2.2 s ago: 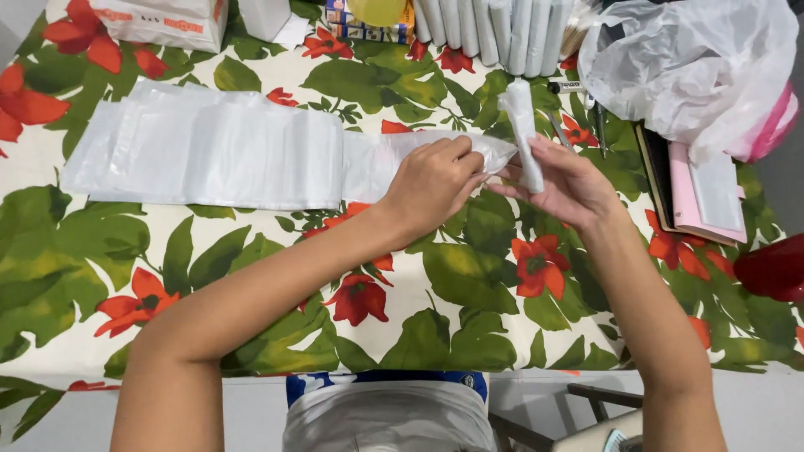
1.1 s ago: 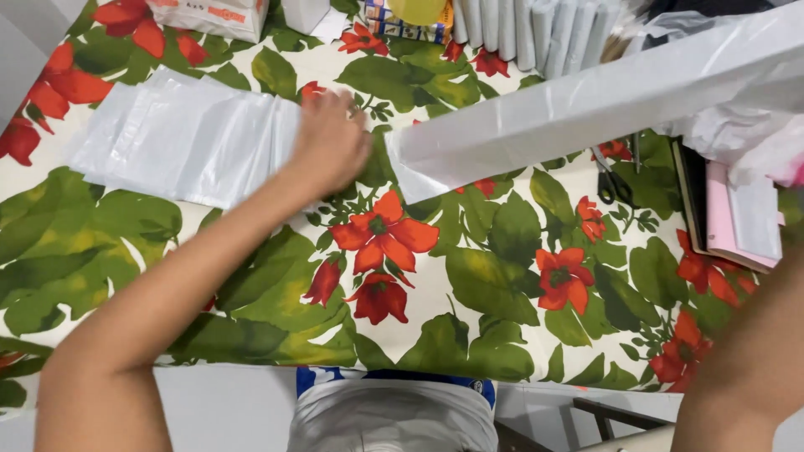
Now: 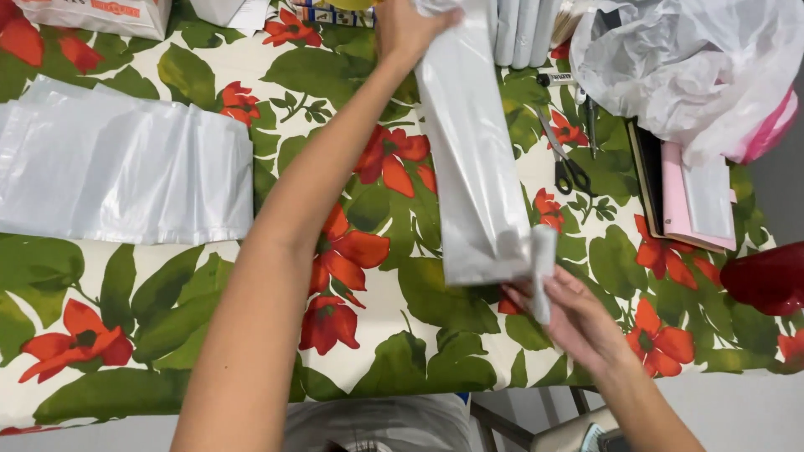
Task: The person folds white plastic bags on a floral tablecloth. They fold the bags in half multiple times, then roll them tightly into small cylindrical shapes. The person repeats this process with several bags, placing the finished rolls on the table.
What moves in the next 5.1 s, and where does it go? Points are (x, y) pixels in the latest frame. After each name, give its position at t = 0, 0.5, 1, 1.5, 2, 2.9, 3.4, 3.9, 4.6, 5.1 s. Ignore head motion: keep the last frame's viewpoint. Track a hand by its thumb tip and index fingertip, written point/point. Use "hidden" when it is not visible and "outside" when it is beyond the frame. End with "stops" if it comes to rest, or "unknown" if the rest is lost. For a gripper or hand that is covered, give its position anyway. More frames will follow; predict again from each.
long flat white plastic bag: (467, 126) (461, 113) (456, 99) (432, 128) (432, 135) (428, 138) (426, 138) (427, 136) (428, 133) (428, 129)
small rolled white plastic bag: (543, 271) (482, 222) (434, 222) (436, 204) (426, 220) (429, 218) hidden hidden hidden hidden
left hand: (461, 13)/outside (488, 30)/outside (451, 139)/(456, 116) (422, 177)/(427, 138) (427, 156)/(430, 129) (409, 219)/(410, 219) (413, 241)/(411, 221) (413, 216)/(410, 216) (414, 222)/(420, 205) (407, 217)/(416, 208)
right hand: (542, 290)/(527, 269) (493, 233)/(489, 226) (446, 236)/(444, 225) (446, 214)/(448, 201) (439, 224)/(440, 211) (437, 226)/(437, 205) (458, 235)/(454, 221) (450, 222)/(451, 217) (441, 220)/(440, 215) (450, 218)/(447, 210)

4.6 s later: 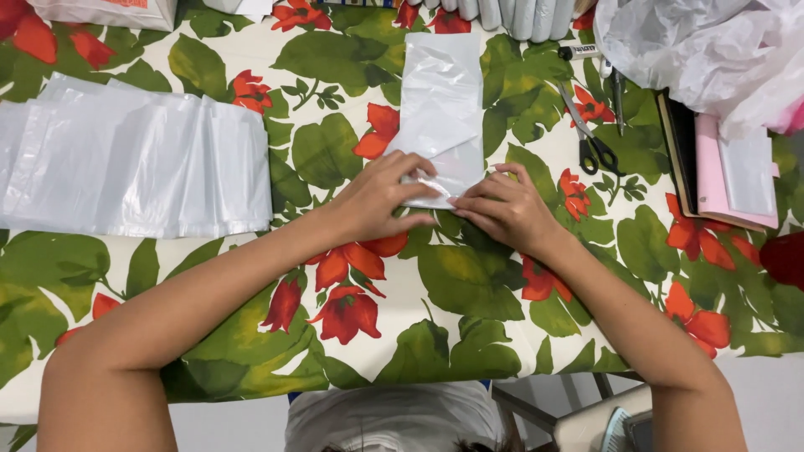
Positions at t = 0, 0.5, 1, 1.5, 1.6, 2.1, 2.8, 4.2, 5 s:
long flat white plastic bag: (441, 118) (441, 114) (446, 117) (445, 122) (445, 123) (445, 122) (440, 126) (431, 92) (435, 103)
left hand: (429, 213)/(434, 194) (421, 207)/(430, 198) (420, 201)/(420, 194) (419, 196)/(422, 187) (420, 201)/(420, 193) (419, 201)/(420, 191) (413, 198)/(421, 195) (414, 214)/(421, 204) (410, 210)/(418, 202)
right hand: (457, 210)/(455, 205) (467, 207)/(463, 199) (468, 201)/(472, 196) (466, 202)/(472, 193) (466, 202)/(472, 191) (473, 212)/(480, 201) (475, 203)/(483, 194) unknown

